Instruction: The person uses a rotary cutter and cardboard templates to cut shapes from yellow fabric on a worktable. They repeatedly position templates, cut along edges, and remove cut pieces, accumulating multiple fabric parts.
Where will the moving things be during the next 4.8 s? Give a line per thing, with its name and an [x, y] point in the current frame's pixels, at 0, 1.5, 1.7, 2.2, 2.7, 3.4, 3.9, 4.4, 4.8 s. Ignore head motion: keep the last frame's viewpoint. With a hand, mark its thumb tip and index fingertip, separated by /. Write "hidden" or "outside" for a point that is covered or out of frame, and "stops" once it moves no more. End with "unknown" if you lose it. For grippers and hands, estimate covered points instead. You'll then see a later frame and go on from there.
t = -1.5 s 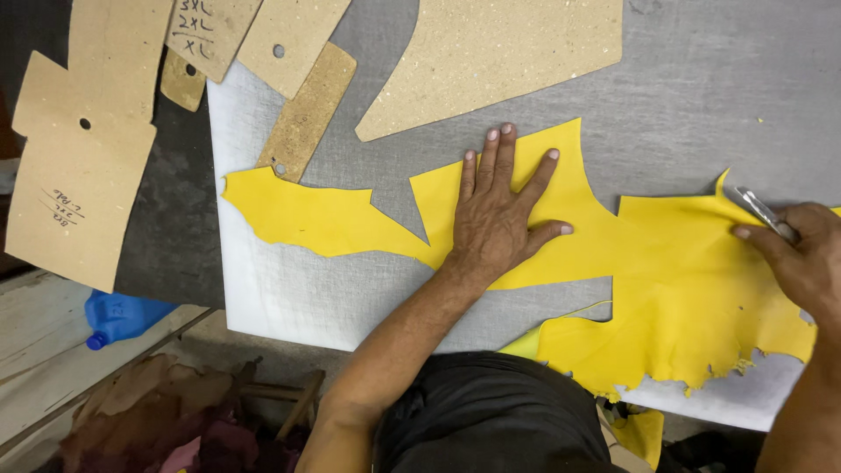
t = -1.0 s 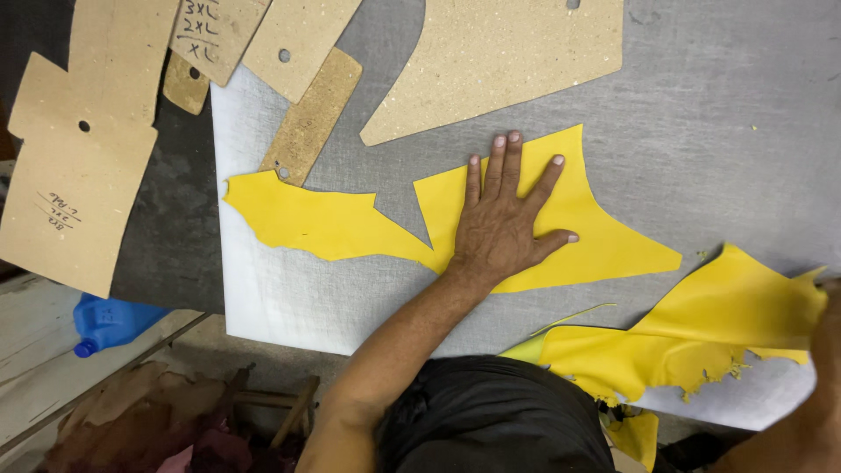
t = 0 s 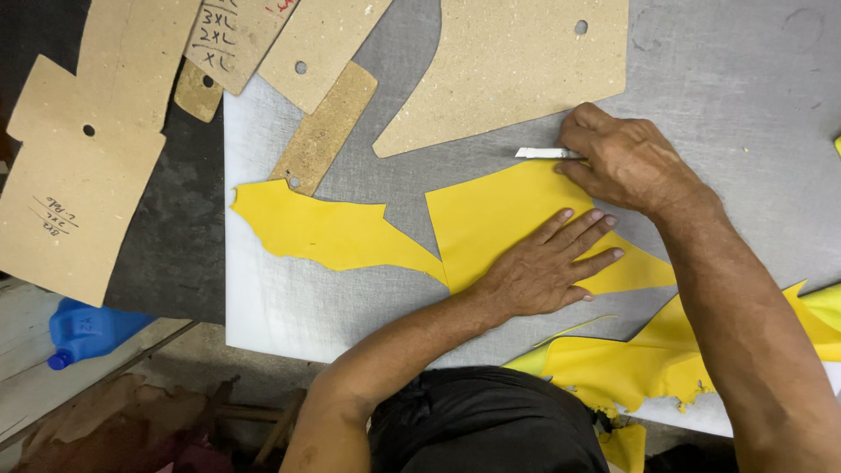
metal cutting knife: [547, 154] [612, 111] [607, 107] [619, 49] [647, 28] [611, 50] [640, 61] [635, 54] [633, 59]
smooth tapered yellow leather panel: [526, 226] [554, 269] [556, 268] [549, 244] [510, 249] stops
yellow leather scrap with curved tail: [326, 233] [326, 233] [326, 233] [326, 233] [300, 230] stops
long curved cardboard strip template: [131, 55] [131, 55] [131, 55] [131, 55] [131, 55] [131, 55] outside outside outside
left hand: [592, 300]/[620, 250] [551, 263]/[535, 171] [572, 282]/[548, 196] [535, 288]/[519, 227] [402, 270]/[394, 256] [181, 121]/[141, 83] outside [129, 3]/outside outside
right hand: [563, 171]/[570, 153] [583, 131]/[584, 128] [579, 130]/[580, 125] [594, 87]/[595, 84] [625, 71]/[625, 69] [597, 80]/[606, 93] [607, 80]/[642, 63] [609, 89]/[634, 81] [612, 83]/[633, 78]

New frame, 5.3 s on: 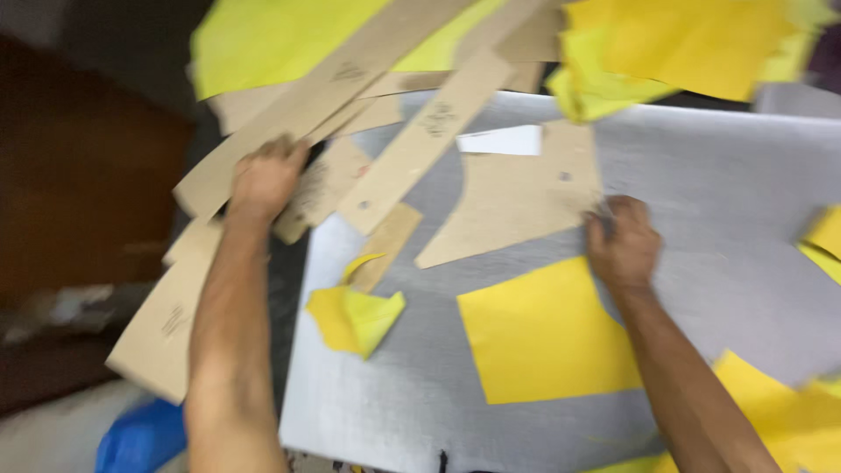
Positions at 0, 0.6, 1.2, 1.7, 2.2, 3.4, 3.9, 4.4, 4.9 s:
metal cutting knife: [603, 210] [598, 206] [598, 185] [648, 199] [692, 325] [607, 397] [614, 402] [711, 387] [531, 340]
small rounded brown cardboard template: [385, 246] [385, 246] [385, 246] [394, 208] [402, 248] [549, 350] [548, 351] [549, 354] [536, 350]
yellow leather scrap with curved tail: [352, 318] [352, 318] [343, 287] [365, 297] stops
long curved cardboard strip template: [335, 85] [357, 76] [357, 76] hidden hidden hidden hidden hidden hidden
left hand: [287, 167]/[300, 141] [335, 273]/[326, 254] [372, 329]/[373, 318] [376, 237]/[359, 215] [373, 271]/[376, 265] [492, 370]/[492, 350] [489, 368]/[488, 347] [522, 407]/[530, 391] [570, 434]/[549, 367]
right hand: [593, 218]/[607, 208] [591, 218]/[605, 208] [593, 211]/[596, 207] [623, 213]/[626, 206] [657, 331]/[655, 322] [608, 394]/[605, 363] [602, 398]/[603, 366] [701, 407]/[698, 371] [559, 354]/[544, 337]

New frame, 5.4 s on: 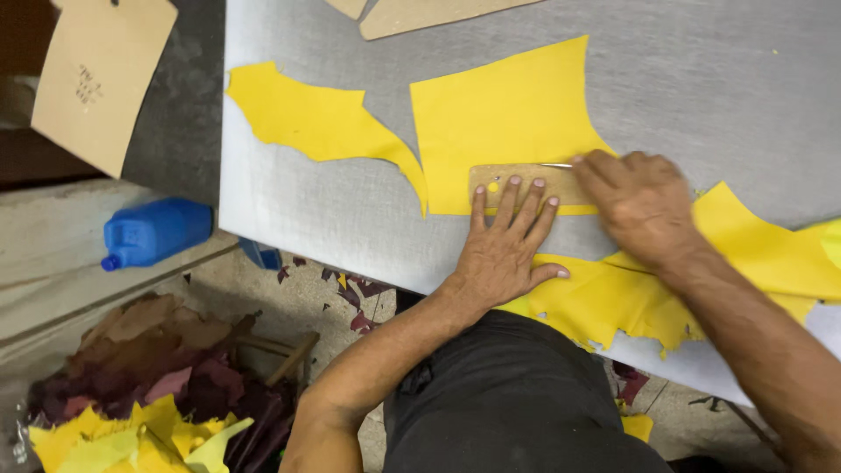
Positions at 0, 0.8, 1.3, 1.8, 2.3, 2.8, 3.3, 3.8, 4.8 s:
metal cutting knife: [562, 166] [640, 239] [495, 188] [489, 240] [618, 190] [613, 182] [459, 272] [702, 126] [572, 168]
small rounded brown cardboard template: [539, 185] [561, 176] [580, 174] [574, 179] [503, 43] [516, 103] [515, 111] [506, 108] [515, 127]
smooth tapered yellow leather panel: [506, 125] [506, 125] [506, 125] [506, 125] [506, 125] [526, 66] [524, 73] [513, 71] [513, 71]
rectangular yellow leather cutout: hidden hidden hidden hidden [537, 183] [546, 179] [493, 271] [738, 104] [738, 104]
left hand: [568, 276]/[550, 202] [587, 210]/[620, 170] [568, 151]/[592, 159] [570, 157]/[590, 159] [454, 105]/[463, 64] [488, 149]/[498, 110] [500, 149]/[494, 109] [466, 216]/[481, 195] [455, 170]/[453, 133]
right hand: [606, 197]/[585, 161] [637, 263]/[647, 237] [495, 214]/[502, 186] [494, 256]/[496, 228] [597, 200]/[628, 201] [603, 208]/[623, 195] [482, 256]/[484, 253] [681, 153]/[705, 129] [582, 179]/[583, 142]

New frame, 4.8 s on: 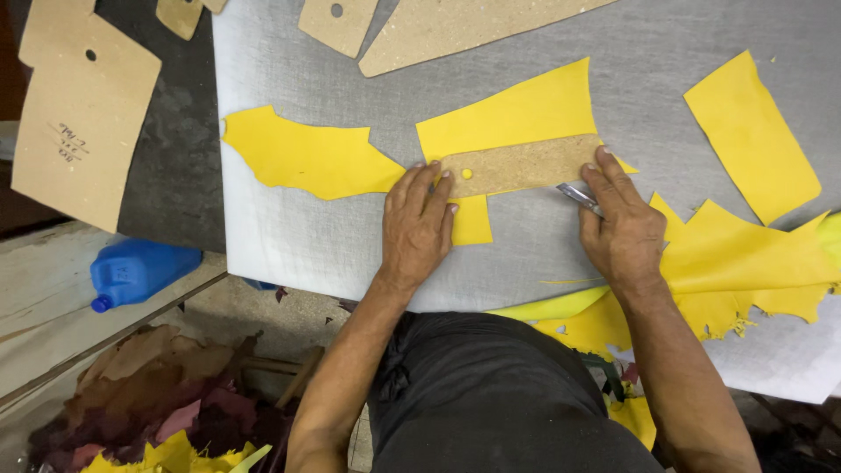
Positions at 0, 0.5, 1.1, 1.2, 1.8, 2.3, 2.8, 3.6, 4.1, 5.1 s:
metal cutting knife: [580, 198] [583, 207] [676, 163] [635, 171] [607, 147] [614, 146] [535, 214] [631, 178] [557, 206] [521, 143]
small rounded brown cardboard template: [520, 166] [519, 171] [518, 173] [518, 171] [523, 165] [529, 162] [524, 169] [519, 167] [506, 161] [489, 163]
left hand: [464, 211]/[458, 176] [447, 201]/[446, 179] [474, 213]/[482, 192] [524, 221]/[535, 191] [557, 195]/[589, 152] [561, 191]/[593, 150] [492, 166]/[517, 157] [473, 167]/[533, 151] [458, 229]/[439, 187] [513, 250]/[492, 185]
right hand: [591, 208]/[589, 174] [588, 204]/[584, 176] [658, 203]/[677, 164] [645, 200]/[659, 161] [610, 188]/[616, 156] [612, 196]/[618, 165] [567, 235]/[546, 214] [682, 209]/[654, 179] [569, 211]/[575, 169] [556, 160]/[538, 136]

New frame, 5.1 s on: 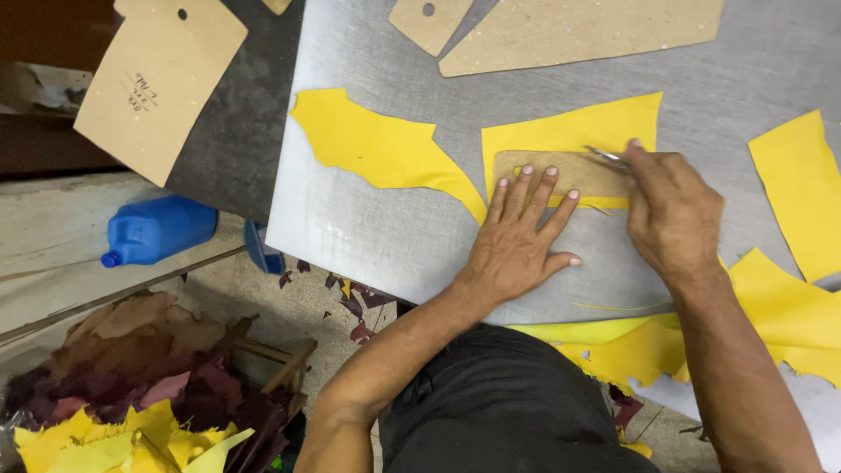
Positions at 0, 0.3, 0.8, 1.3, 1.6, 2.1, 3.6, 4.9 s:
metal cutting knife: [608, 159] [514, 152] [677, 167] [528, 202] [514, 208] [512, 245] outside [761, 116]
small rounded brown cardboard template: [570, 173] [579, 177] [576, 180] [604, 177] [601, 175] [598, 179] [527, 88] [527, 88]
smooth tapered yellow leather panel: [578, 131] [578, 131] [578, 131] [578, 131] [578, 131] [578, 131] [620, 122] [647, 131]
left hand: [576, 266]/[568, 196] [576, 265]/[564, 197] [570, 256]/[566, 196] [582, 161]/[589, 165] [582, 160]/[587, 164] [582, 159]/[593, 165] [553, 161]/[553, 130] [393, 162]/[391, 127]
right hand: [643, 181]/[630, 155] [556, 174]/[535, 146] [705, 198]/[679, 158] [529, 228]/[535, 199] [511, 207]/[518, 174] [512, 260]/[515, 230] outside [716, 165]/[744, 166]

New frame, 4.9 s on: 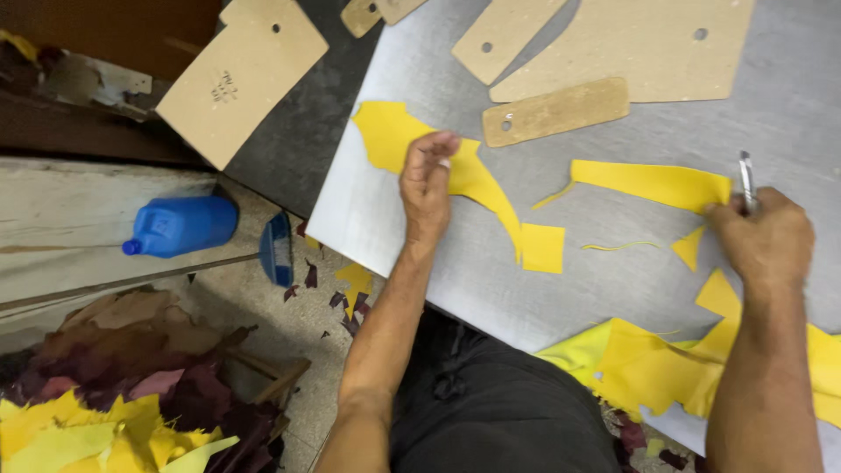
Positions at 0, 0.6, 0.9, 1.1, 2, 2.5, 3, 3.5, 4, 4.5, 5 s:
metal cutting knife: [748, 183] [685, 310] [721, 375] [754, 448] [666, 210] [700, 249] [663, 196] [507, 146] [664, 179] [629, 184] [599, 246]
small rounded brown cardboard template: [556, 112] [556, 112] [556, 112] [556, 112] [556, 112] [575, 151] [554, 178] [560, 179] [568, 187] [555, 186] [571, 194]
smooth tapered yellow leather panel: [653, 183] [621, 284] [648, 301] [669, 357] hidden hidden hidden hidden hidden hidden hidden
yellow leather scrap with curved tail: [414, 147] [440, 178] [462, 185] [587, 253] [570, 192] [579, 184] [568, 183] [564, 175] [579, 191] [566, 191] [562, 209]
left hand: [438, 168]/[444, 138] [390, 146]/[378, 135] [442, 157]/[448, 140] [594, 236]/[617, 226] [486, 160]/[487, 132] [509, 156]/[519, 141] [561, 251]/[550, 189] [564, 250]/[551, 196] [570, 250]/[567, 194] [573, 246]/[584, 190] [559, 190]/[575, 189]
right hand: [709, 218]/[732, 223] [643, 311]/[656, 307] [677, 364]/[693, 361] [728, 421]/[740, 416] [661, 218]/[663, 204] [685, 248]/[690, 237] [662, 218]/[672, 192] [537, 173]/[526, 143] [682, 205]/[664, 174] [627, 213]/[636, 190] [588, 268]/[599, 247]

